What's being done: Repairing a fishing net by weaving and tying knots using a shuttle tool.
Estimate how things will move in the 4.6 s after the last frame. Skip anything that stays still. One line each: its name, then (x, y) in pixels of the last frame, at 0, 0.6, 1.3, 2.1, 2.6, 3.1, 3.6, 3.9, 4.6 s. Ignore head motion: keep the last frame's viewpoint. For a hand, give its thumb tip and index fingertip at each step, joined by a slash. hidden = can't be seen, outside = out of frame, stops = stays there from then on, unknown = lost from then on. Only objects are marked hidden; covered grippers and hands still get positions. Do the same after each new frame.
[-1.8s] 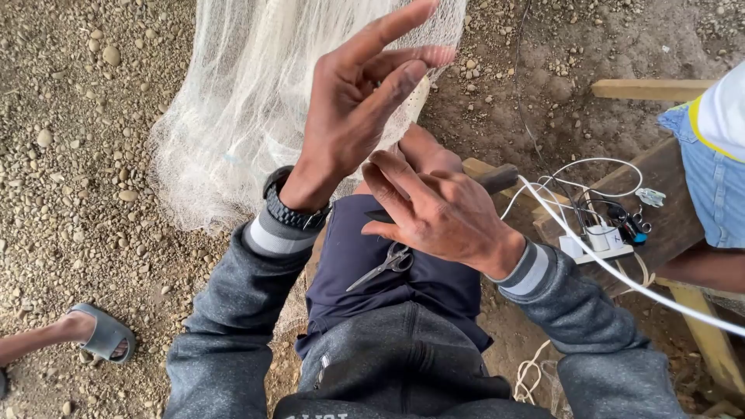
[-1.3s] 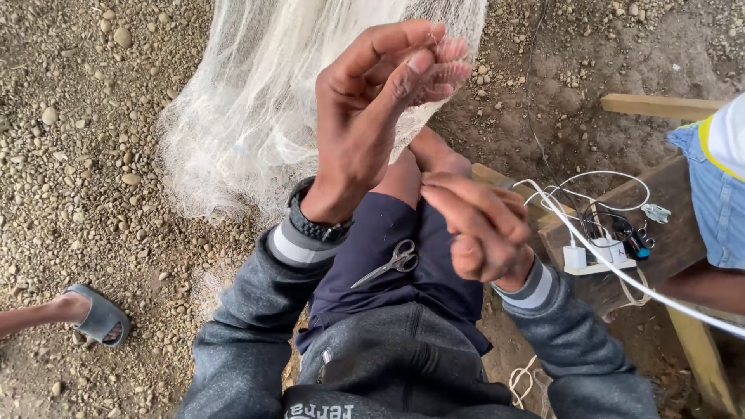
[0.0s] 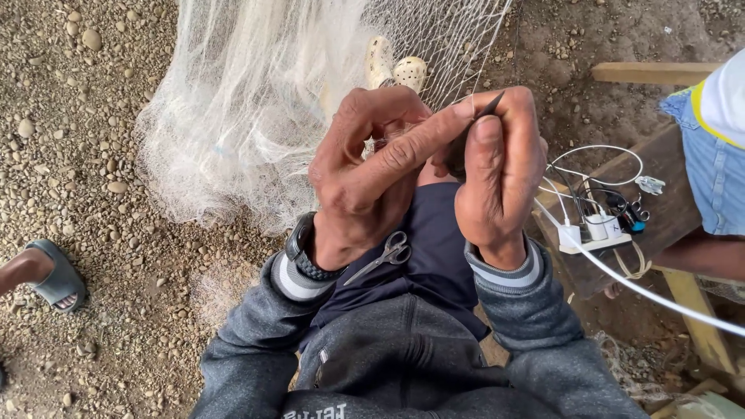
white fishing net: (297, 99) (297, 105) (299, 101) (270, 105) (251, 95) (278, 102) (300, 111) stops
knife with dark wooden handle: (468, 134) (465, 146) (469, 158) (449, 140) (484, 134) (490, 124) (473, 173) (480, 160) (461, 178)
left hand: (426, 128)/(456, 109) (434, 133)/(458, 118) (429, 147)/(463, 130) (414, 140)/(407, 86) (352, 103)/(357, 91) (426, 162)/(434, 148) (446, 174)/(455, 149) (440, 171)/(461, 149) (440, 173)/(454, 153)
right hand: (489, 122)/(460, 120) (485, 122)/(458, 138) (484, 124)/(463, 162) (443, 114)/(436, 106) (482, 113)/(484, 121) (506, 83)/(492, 79) (492, 198)/(460, 150) (478, 175)/(462, 149) (490, 159)/(459, 157)

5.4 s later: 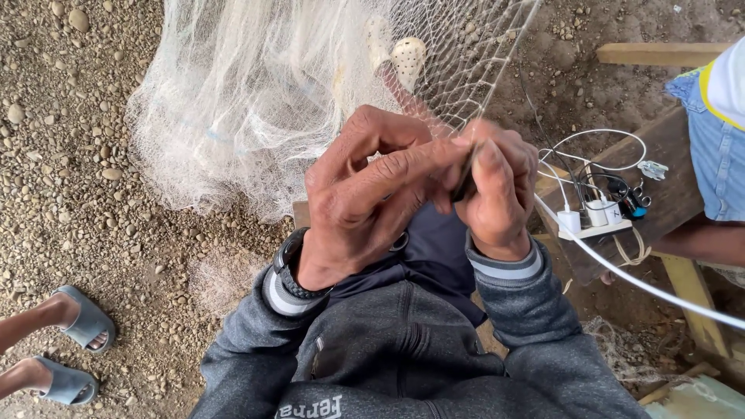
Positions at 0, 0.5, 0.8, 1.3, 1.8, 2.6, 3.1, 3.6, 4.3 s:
white fishing net: (291, 91) (284, 84) (278, 82) (274, 85) (275, 83) (291, 101) stops
knife with dark wooden handle: (464, 175) (441, 146) (476, 148) (476, 150) (473, 149) (468, 170) (463, 165) (454, 176) (454, 189)
left hand: (434, 162)/(454, 138) (423, 156)/(439, 112) (392, 134)/(392, 115) (396, 133)/(400, 118) (398, 131)/(403, 115) (425, 176)/(446, 155) (416, 164)/(449, 155) (430, 180)/(445, 157) (427, 189)/(446, 164)
right hand: (483, 142)/(450, 194) (440, 120)/(416, 102) (475, 128)/(478, 128) (475, 127)/(477, 130) (467, 126)/(469, 129) (456, 192)/(454, 148) (473, 169)/(447, 152) (477, 165)/(443, 155) (474, 163)/(434, 182)

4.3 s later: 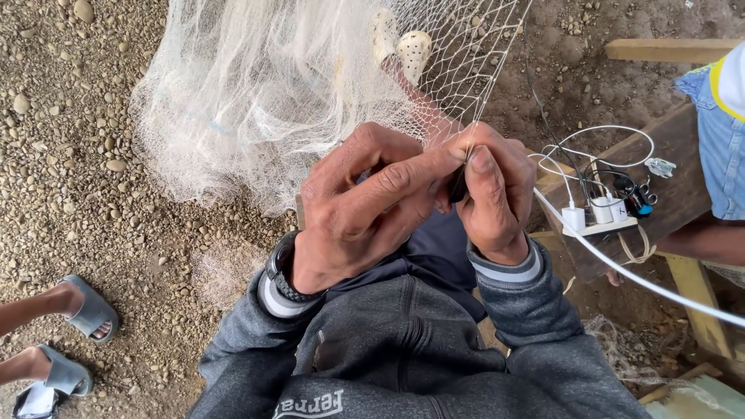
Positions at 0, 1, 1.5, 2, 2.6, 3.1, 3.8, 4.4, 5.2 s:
knife with dark wooden handle: (460, 178) (462, 154) (467, 158) (468, 151) (463, 171) (459, 164) (446, 185) (460, 165) (475, 165)
left hand: (433, 176)/(452, 150) (402, 158)/(396, 117) (401, 148)/(398, 106) (411, 163)/(412, 155) (417, 175)/(441, 156) (423, 176)/(444, 156) (425, 182)/(447, 162) (417, 191)/(423, 155) (382, 146)/(382, 139)
right hand: (481, 150)/(439, 171) (455, 134)/(456, 133) (463, 140)/(465, 136) (457, 127)/(464, 130) (479, 172)/(449, 153) (463, 169)/(444, 154) (467, 165)/(444, 181) (496, 135)/(449, 102) (466, 146)/(471, 146)

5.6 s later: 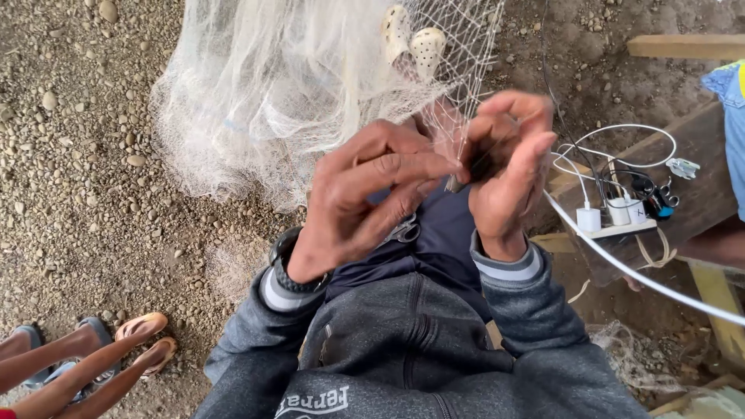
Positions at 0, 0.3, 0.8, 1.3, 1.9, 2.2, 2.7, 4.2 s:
white fishing net: (303, 85) (312, 91) (311, 93) (308, 95) (308, 96) (311, 95) (311, 96) (311, 27)
knife with dark wooden handle: (477, 161) (467, 180) (470, 172) (456, 196) (459, 196) (456, 194) (454, 192) (484, 160)
left hand: (428, 178)/(446, 161) (432, 186)/(446, 159) (436, 191)/(459, 167) (433, 189)/(458, 166) (433, 192)/(458, 168) (427, 187)/(456, 165) (426, 184)/(450, 159) (374, 96)/(421, 110)
right hand: (538, 133)/(487, 115) (488, 173)/(462, 165) (478, 177)/(460, 165) (472, 171)/(470, 201) (476, 168)/(447, 208) (474, 165)/(446, 208) (465, 162)/(441, 209) (469, 137)/(472, 131)

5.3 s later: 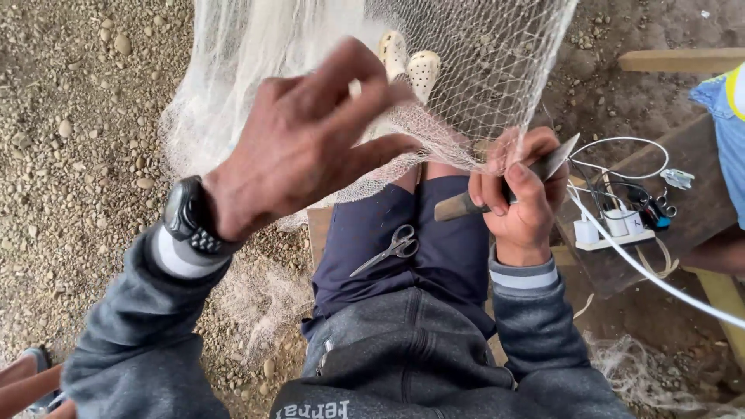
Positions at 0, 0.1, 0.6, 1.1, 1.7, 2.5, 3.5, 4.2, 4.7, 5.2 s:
white fishing net: (309, 64) (319, 53) (312, 75) (311, 95) (313, 110) (310, 113) (312, 116) (306, 111) (304, 103) (305, 109)
knife with dark wooden handle: (506, 186) (507, 185) (495, 180) (486, 166) (472, 191) (456, 193) (453, 219) (450, 194) (471, 184) (475, 179)
left hand: (412, 136)/(395, 97) (416, 154)/(381, 73) (413, 145)/(421, 122) (429, 206)/(439, 185) (427, 186)/(452, 174) (432, 192)/(452, 174) (423, 204)/(450, 191) (412, 193)/(427, 175) (402, 178)/(396, 122) (413, 212)/(425, 189)
right hand: (514, 163)/(514, 163) (513, 161)/(514, 161) (494, 154)/(499, 155) (478, 132)/(483, 133) (481, 196)/(457, 178) (467, 192)/(445, 187) (468, 195)/(442, 235) (476, 168)/(455, 171) (477, 148)/(476, 148) (478, 134)/(476, 133)

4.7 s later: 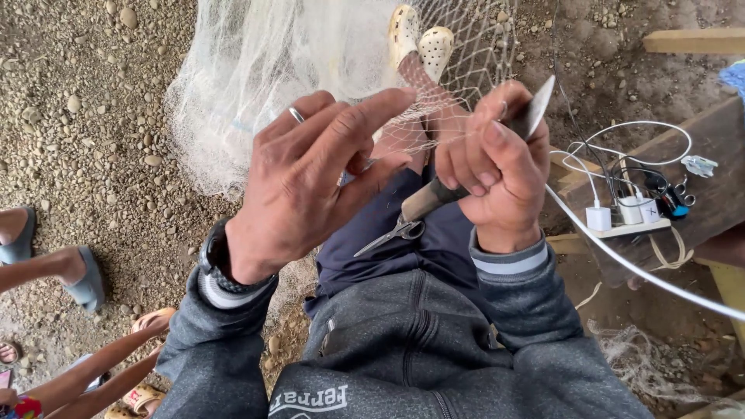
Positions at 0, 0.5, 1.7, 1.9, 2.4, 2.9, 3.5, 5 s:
white fishing net: (305, 72) (306, 79) (313, 89) (315, 90) (311, 91) (314, 93) (317, 93) (305, 72)
knife with dark wooden handle: (480, 163) (484, 158) (464, 182) (456, 184) (454, 191) (452, 201) (454, 203) (490, 170)
left hand: (407, 155)/(402, 94) (418, 191)/(431, 167) (444, 170)/(461, 155) (448, 176)/(463, 159) (446, 180)/(464, 161) (447, 185)/(462, 171) (439, 189)/(463, 174) (412, 159)/(415, 140)
right hand: (488, 124)/(487, 125) (490, 110)/(487, 108) (470, 199)/(451, 172) (472, 178)/(455, 173) (477, 178)/(451, 180) (476, 177)/(442, 188) (473, 177)/(437, 193) (507, 130)/(508, 146)

